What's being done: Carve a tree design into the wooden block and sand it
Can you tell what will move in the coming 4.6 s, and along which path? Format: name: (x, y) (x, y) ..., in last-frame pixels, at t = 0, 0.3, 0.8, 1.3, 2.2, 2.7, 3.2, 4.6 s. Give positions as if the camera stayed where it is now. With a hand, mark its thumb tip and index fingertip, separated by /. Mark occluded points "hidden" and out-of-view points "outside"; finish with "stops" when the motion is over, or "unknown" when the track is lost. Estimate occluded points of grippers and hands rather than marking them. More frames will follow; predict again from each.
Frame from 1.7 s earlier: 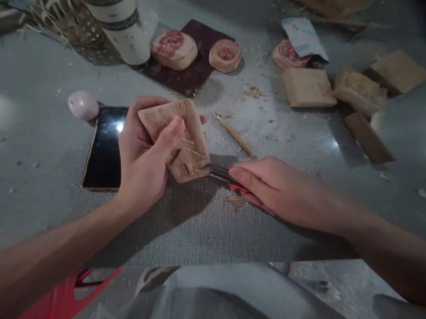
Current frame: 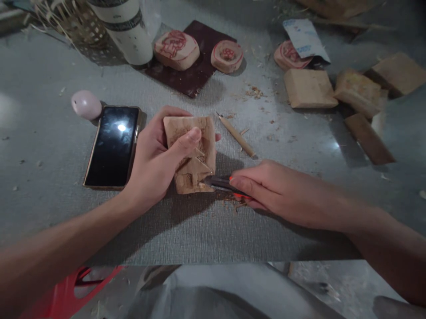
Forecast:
wooden block with carved tree design: (192, 154) (192, 154) (191, 154) (191, 154) (189, 151) (189, 151) (189, 149) (184, 144)
left hand: (201, 129)/(192, 124) (200, 129)/(193, 125) (201, 127)/(192, 122) (200, 128)/(191, 122) (199, 123)/(188, 119) (201, 122)/(189, 119) (199, 121)/(188, 117) (188, 112)/(179, 112)

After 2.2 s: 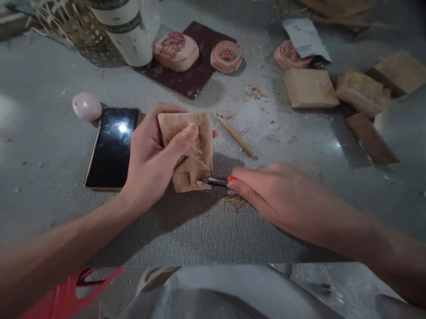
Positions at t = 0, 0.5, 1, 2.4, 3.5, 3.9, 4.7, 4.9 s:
wooden block with carved tree design: (188, 152) (189, 152) (188, 150) (183, 145) hidden (179, 148) (175, 148) (175, 149)
orange and black utility knife: (230, 183) (229, 187) (227, 191) (231, 187) (216, 217) (263, 154) (222, 179) (222, 179)
left hand: (198, 123)/(188, 120) (200, 123)/(189, 120) (198, 121)/(187, 118) (188, 113)/(178, 113) unknown
right hand: (226, 182)/(246, 199) (220, 186)/(246, 208) (220, 190)/(249, 208) (224, 189)/(249, 206) (212, 193)/(212, 205) (243, 152)/(237, 157) (214, 185)/(222, 175) (215, 185)/(221, 175)

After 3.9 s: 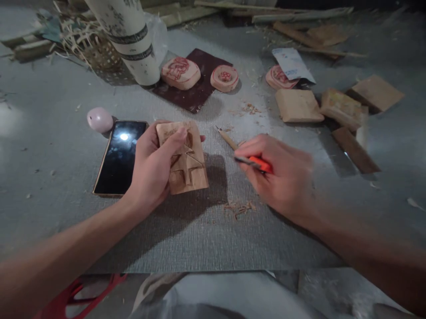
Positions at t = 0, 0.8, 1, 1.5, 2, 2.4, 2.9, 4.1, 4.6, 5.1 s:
orange and black utility knife: (258, 164) (222, 186) (222, 186) (225, 185) (224, 185) stops
left hand: (190, 126)/(181, 133) (189, 132)/(176, 143) (188, 132)/(176, 142) (190, 134)/(177, 143) (193, 136)/(181, 142) (189, 138)/(180, 143) (187, 139)/(177, 144) (187, 138)/(175, 144) (189, 139)/(177, 147) (186, 140)/(175, 148)
right hand: (241, 162)/(235, 166) (215, 192)/(221, 183) (216, 192)/(221, 182) (221, 187)/(223, 182) (220, 188)/(222, 182) (219, 189)/(224, 185) stops

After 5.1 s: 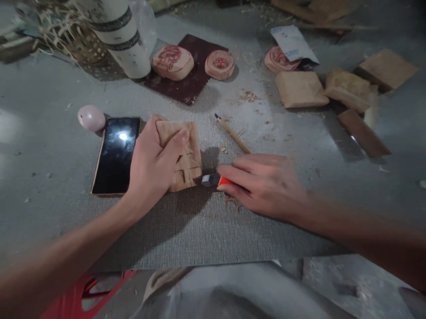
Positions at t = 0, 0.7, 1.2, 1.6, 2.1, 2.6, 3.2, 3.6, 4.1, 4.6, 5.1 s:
orange and black utility knife: (223, 181) (225, 183) (224, 183) (223, 180) (225, 179) (225, 179) (224, 179) (223, 178) (233, 170) (230, 173) (229, 173)
right hand: (217, 185)/(223, 178) (219, 186)/(223, 181) (218, 187)/(227, 182) (218, 185)/(225, 179) (219, 182)/(225, 177) (220, 183)/(225, 177) (219, 182)/(227, 178) (218, 182)/(228, 178) (233, 172)/(232, 175) (224, 178)/(235, 180) (226, 181)/(234, 186)

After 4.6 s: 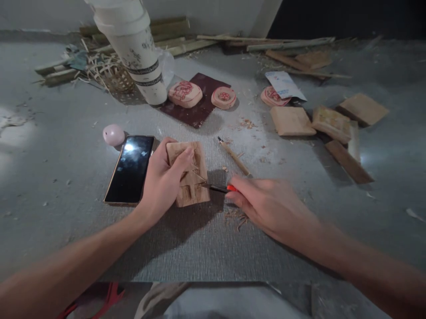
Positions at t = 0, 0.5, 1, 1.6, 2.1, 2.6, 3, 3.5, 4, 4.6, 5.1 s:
orange and black utility knife: (230, 190) (229, 190) (229, 190) (228, 191) (230, 191) (229, 193) (231, 203) (230, 193) (230, 193) (229, 195) (231, 192)
left hand: (192, 150)/(181, 161) (190, 148)/(179, 159) (190, 148)/(180, 157) (192, 148)/(181, 158) (193, 149)/(183, 159) (198, 152)/(187, 162) (202, 154)/(189, 162) (197, 149)/(185, 160) (197, 150)/(185, 162) (199, 152)/(187, 162) (197, 148)/(186, 158)
right hand: (224, 194)/(234, 197) (226, 197)/(233, 203) (224, 194)/(233, 204) (223, 195)/(232, 204) (225, 195)/(234, 205) (225, 197)/(237, 206) (225, 205)/(237, 215) (225, 196)/(237, 205) (225, 197)/(235, 204) (227, 199)/(240, 212) (226, 196)/(242, 207)

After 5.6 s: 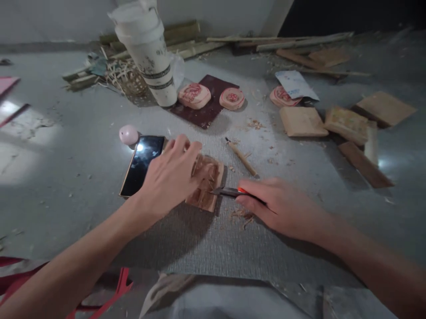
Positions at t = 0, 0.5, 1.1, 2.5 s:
left hand: (200, 162)/(194, 151) (160, 158)/(145, 143) (162, 157)/(144, 141) (138, 181)/(125, 170)

